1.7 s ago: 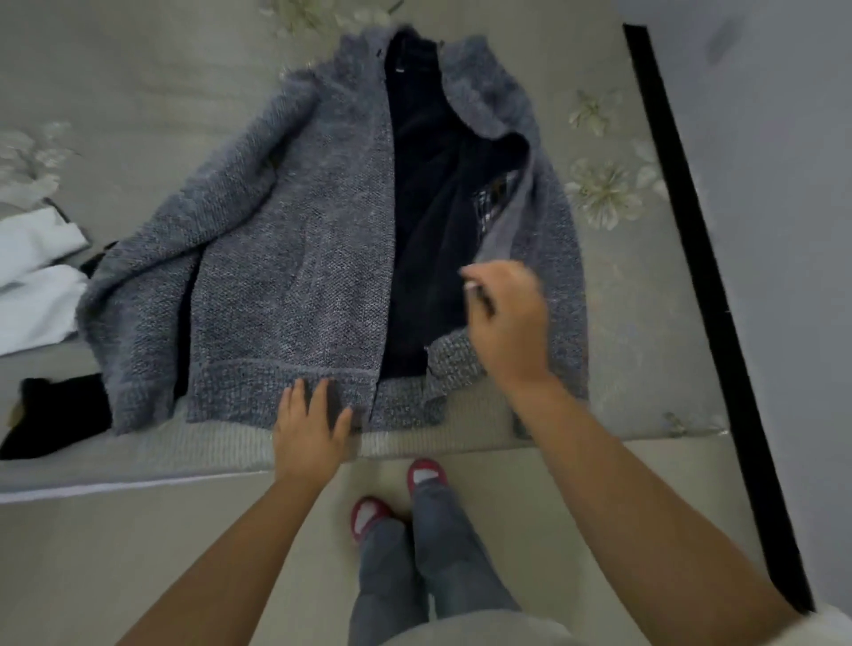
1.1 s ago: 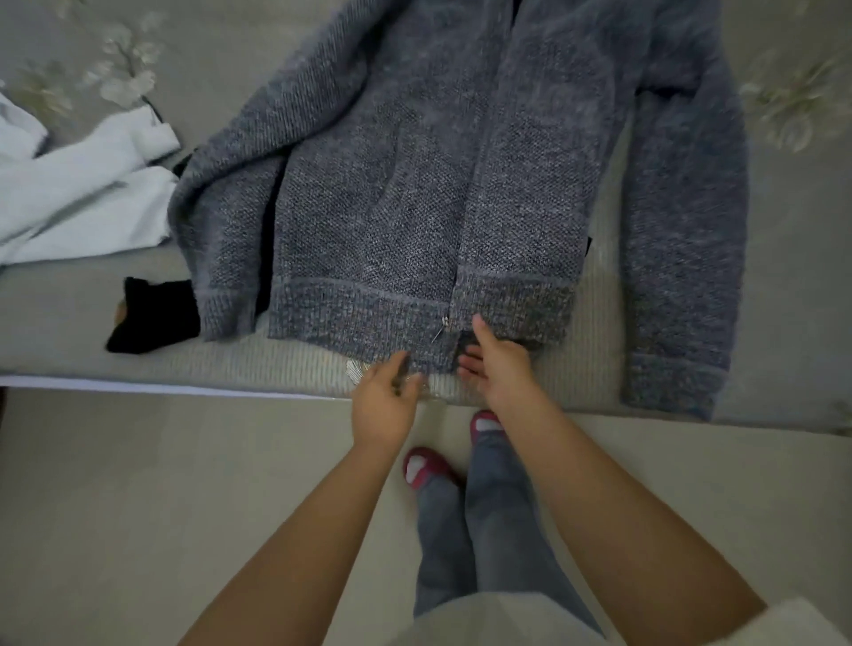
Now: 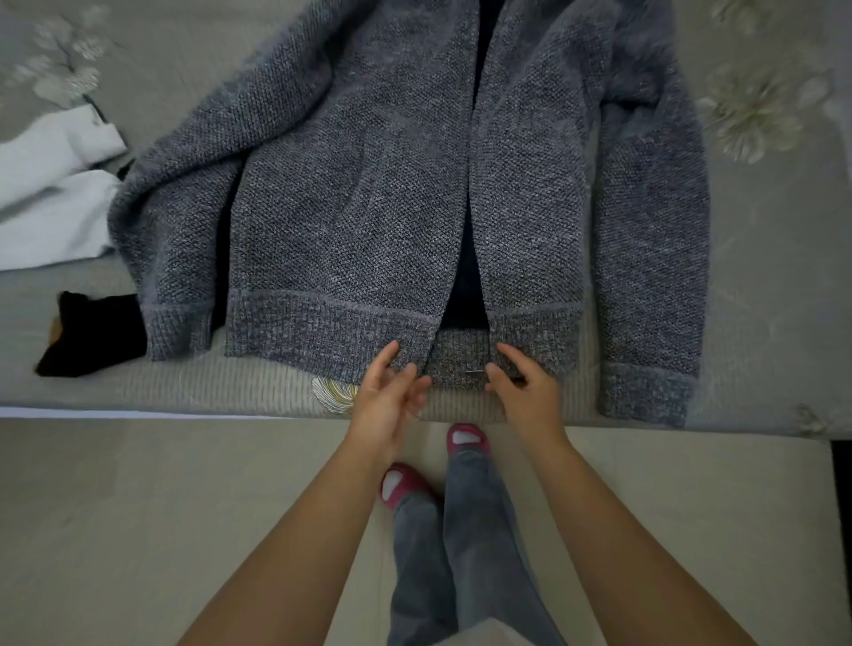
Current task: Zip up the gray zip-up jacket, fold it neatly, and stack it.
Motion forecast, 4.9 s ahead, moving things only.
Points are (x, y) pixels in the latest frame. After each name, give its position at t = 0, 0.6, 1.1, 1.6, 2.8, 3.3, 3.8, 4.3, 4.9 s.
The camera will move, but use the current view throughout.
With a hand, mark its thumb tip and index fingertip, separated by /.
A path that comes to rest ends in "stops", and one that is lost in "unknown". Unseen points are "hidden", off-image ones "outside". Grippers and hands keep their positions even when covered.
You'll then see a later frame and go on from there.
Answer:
gray zip-up hooded jacket: (453, 160) (453, 171) (444, 172) (443, 173) (450, 178) (454, 168) (450, 177) (452, 180) (451, 184)
left hand: (412, 367)/(398, 340) (388, 366)/(386, 346) (388, 343)/(383, 315) (398, 352)/(385, 351) (399, 355)/(397, 340) (397, 356)/(395, 345) (396, 359)/(395, 346) (399, 360)/(390, 342) (458, 335)/(486, 307)
right hand: (487, 364)/(494, 341) (491, 385)/(489, 359) (478, 393)/(455, 397) (453, 357)/(480, 374) (456, 369)/(459, 377) (459, 349)/(475, 400) (461, 383)/(473, 406) (472, 382)/(475, 382) (457, 389)/(457, 387)

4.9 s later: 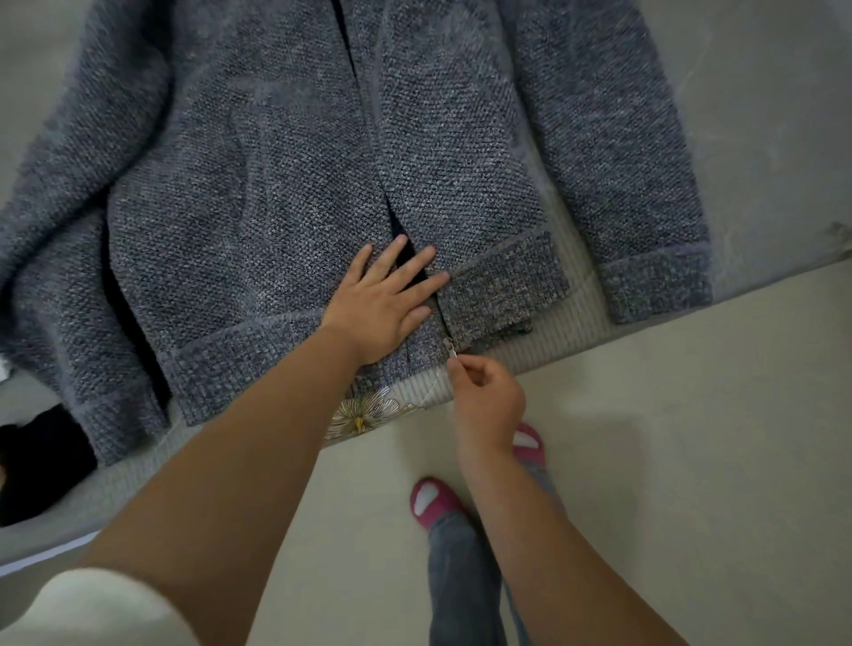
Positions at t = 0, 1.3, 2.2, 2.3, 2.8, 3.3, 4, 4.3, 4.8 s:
gray zip-up hooded jacket: (346, 133) (344, 153) (333, 143) (335, 148) (344, 152) (347, 155) (348, 149) stops
left hand: (428, 302)/(447, 259) (383, 344)/(372, 324) (380, 358)/(376, 351) (390, 360)/(371, 360) (417, 352)/(390, 344) (417, 348)/(395, 330) (424, 335)/(404, 323) (419, 336)/(401, 329) (423, 341)/(406, 335)
right hand: (450, 360)/(450, 358) (443, 337)/(472, 355) (433, 356)/(431, 326) (432, 360)/(430, 330) (449, 362)/(448, 340) (444, 367)/(444, 341) (448, 357)/(451, 334) stops

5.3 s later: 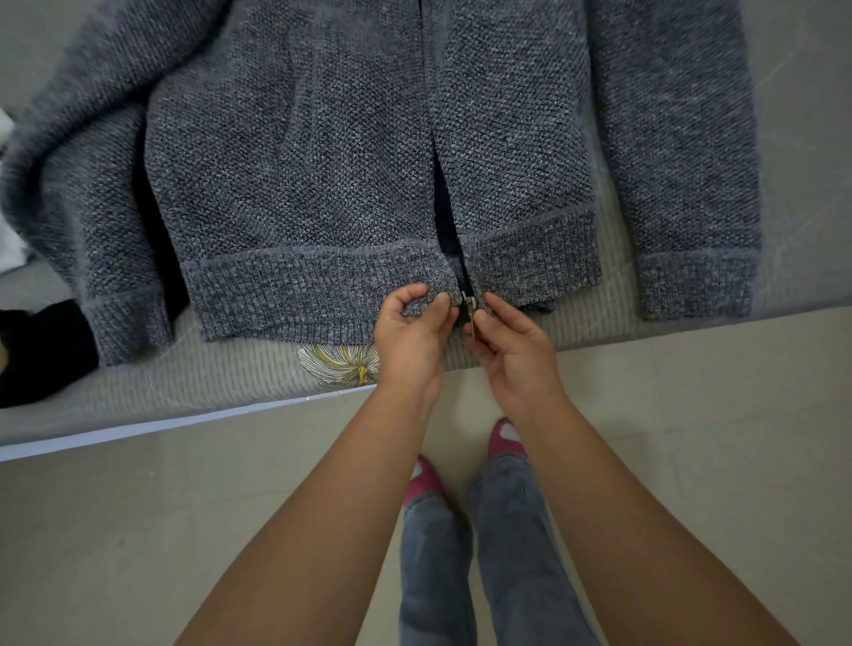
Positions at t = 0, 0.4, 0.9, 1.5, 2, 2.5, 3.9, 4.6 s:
gray zip-up hooded jacket: (413, 83) (411, 90) (411, 92) (401, 76) (386, 62) (392, 63) (404, 71) (410, 53)
left hand: (445, 298)/(426, 288) (439, 302)/(426, 292) (443, 315)/(434, 307) (436, 319)/(425, 309) (431, 321)/(418, 315) (446, 308)/(414, 309) (443, 327)/(411, 325) (459, 273)/(369, 199)
right hand: (467, 317)/(477, 294) (462, 319)/(474, 297) (457, 313)/(468, 296) (472, 320)/(470, 307) (435, 285)/(444, 277) (455, 293)/(461, 292) (458, 219)/(479, 220) (451, 214)/(462, 215)

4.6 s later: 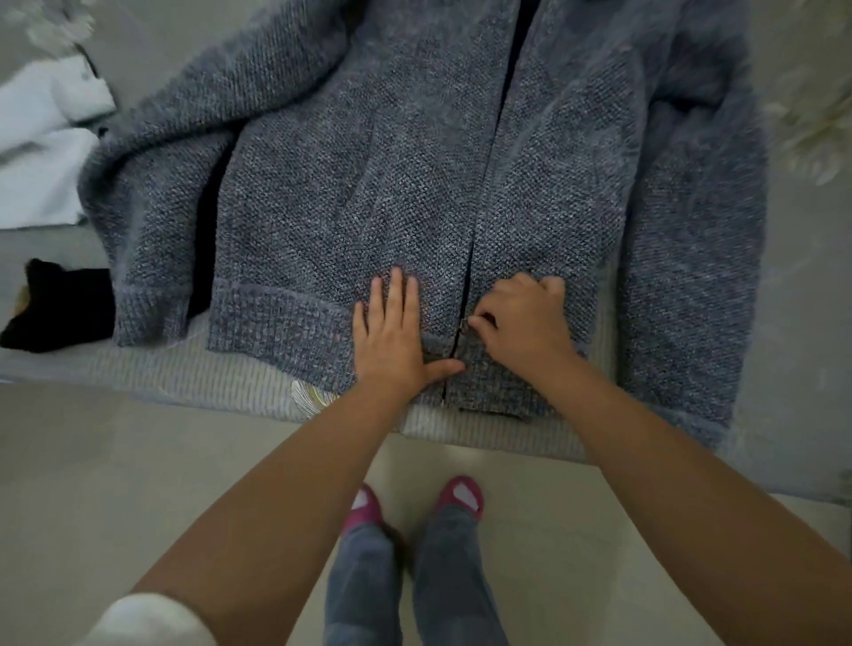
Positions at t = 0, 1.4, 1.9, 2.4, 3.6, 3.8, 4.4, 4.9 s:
gray zip-up hooded jacket: (477, 166) (487, 118) (494, 105) (495, 132) (518, 42) outside (486, 55) outside
left hand: (460, 358)/(402, 269) (491, 227)/(437, 136) (501, 116)/(441, 131) (521, 95)/(464, 4) outside outside outside outside
right hand: (469, 309)/(479, 310) (520, 62)/(529, 73) outside outside outside outside outside outside

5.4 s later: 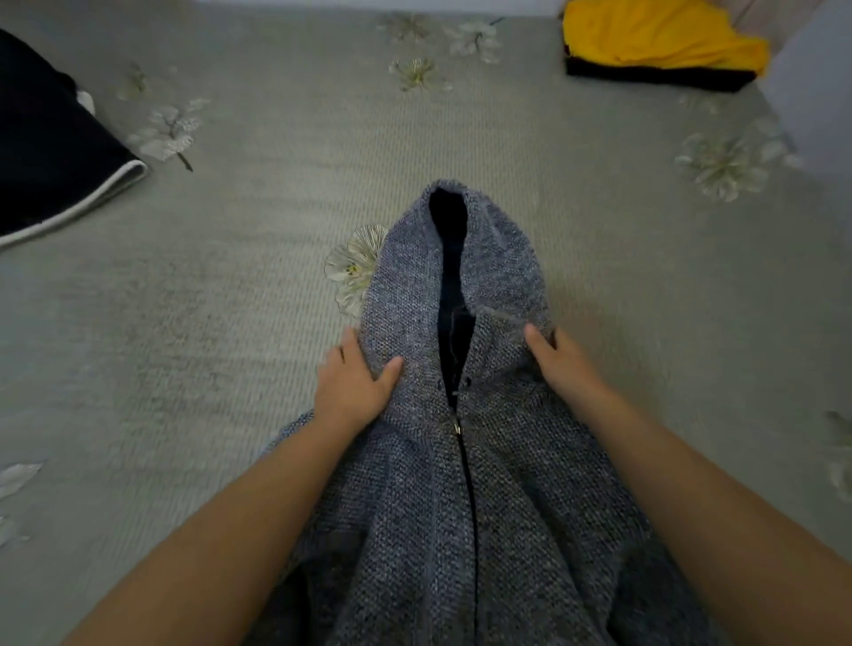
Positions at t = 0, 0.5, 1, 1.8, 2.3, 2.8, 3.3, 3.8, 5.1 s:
gray zip-up hooded jacket: (469, 553) (463, 561) outside outside outside outside outside outside outside
left hand: (398, 356)/(349, 335) (396, 310)/(364, 306) (580, 563)/(549, 478) (699, 612)/(664, 530) outside/(734, 579) (374, 628)/(351, 541) (413, 545)/(430, 465) (368, 517)/(411, 471) outside
right hand: (519, 321)/(527, 322) (568, 294)/(572, 298) outside/(728, 609) outside outside (684, 562)/(646, 466) (710, 621)/(803, 551) outside/(760, 601) outside

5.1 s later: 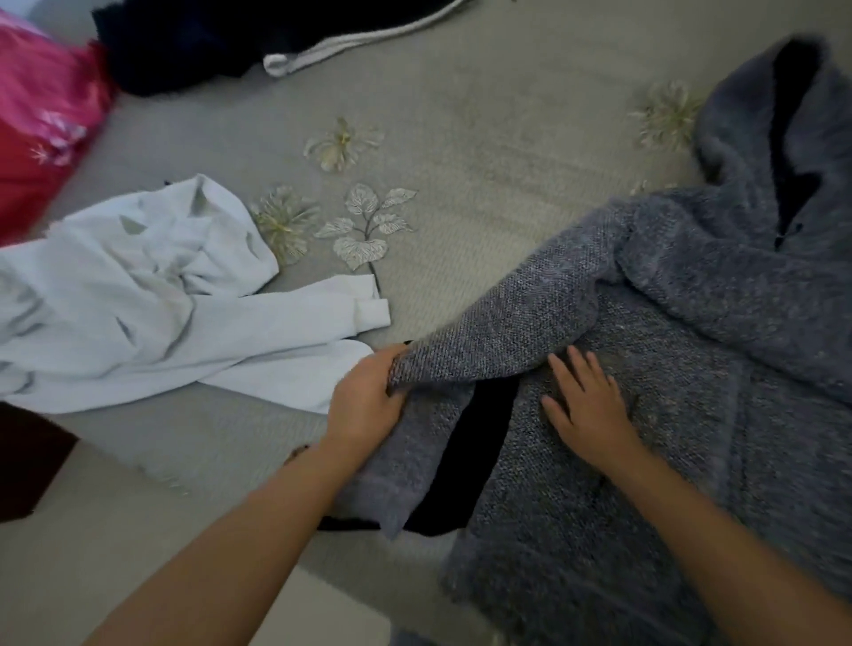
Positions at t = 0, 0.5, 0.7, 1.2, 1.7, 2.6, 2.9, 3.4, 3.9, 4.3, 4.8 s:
gray zip-up hooded jacket: (726, 420) (665, 377) (618, 363) (665, 354) outside (741, 405) (766, 394) (764, 373) (738, 359) (735, 354) (726, 298)
left hand: (405, 377)/(405, 344) (330, 346)/(305, 318) (297, 306)/(245, 292) (370, 207)/(352, 191) outside (688, 351)/(749, 311) (730, 290)/(715, 260) (713, 192)/(701, 193) (686, 259)/(671, 226) (700, 215)/(678, 184) (697, 181)/(660, 158)
right hand: (542, 391)/(549, 349) (460, 356)/(469, 314) (454, 365)/(463, 326) (528, 327)/(540, 292) outside outside outside outside (741, 299)/(753, 274) (792, 238)/(802, 214) (827, 88)/(850, 91)

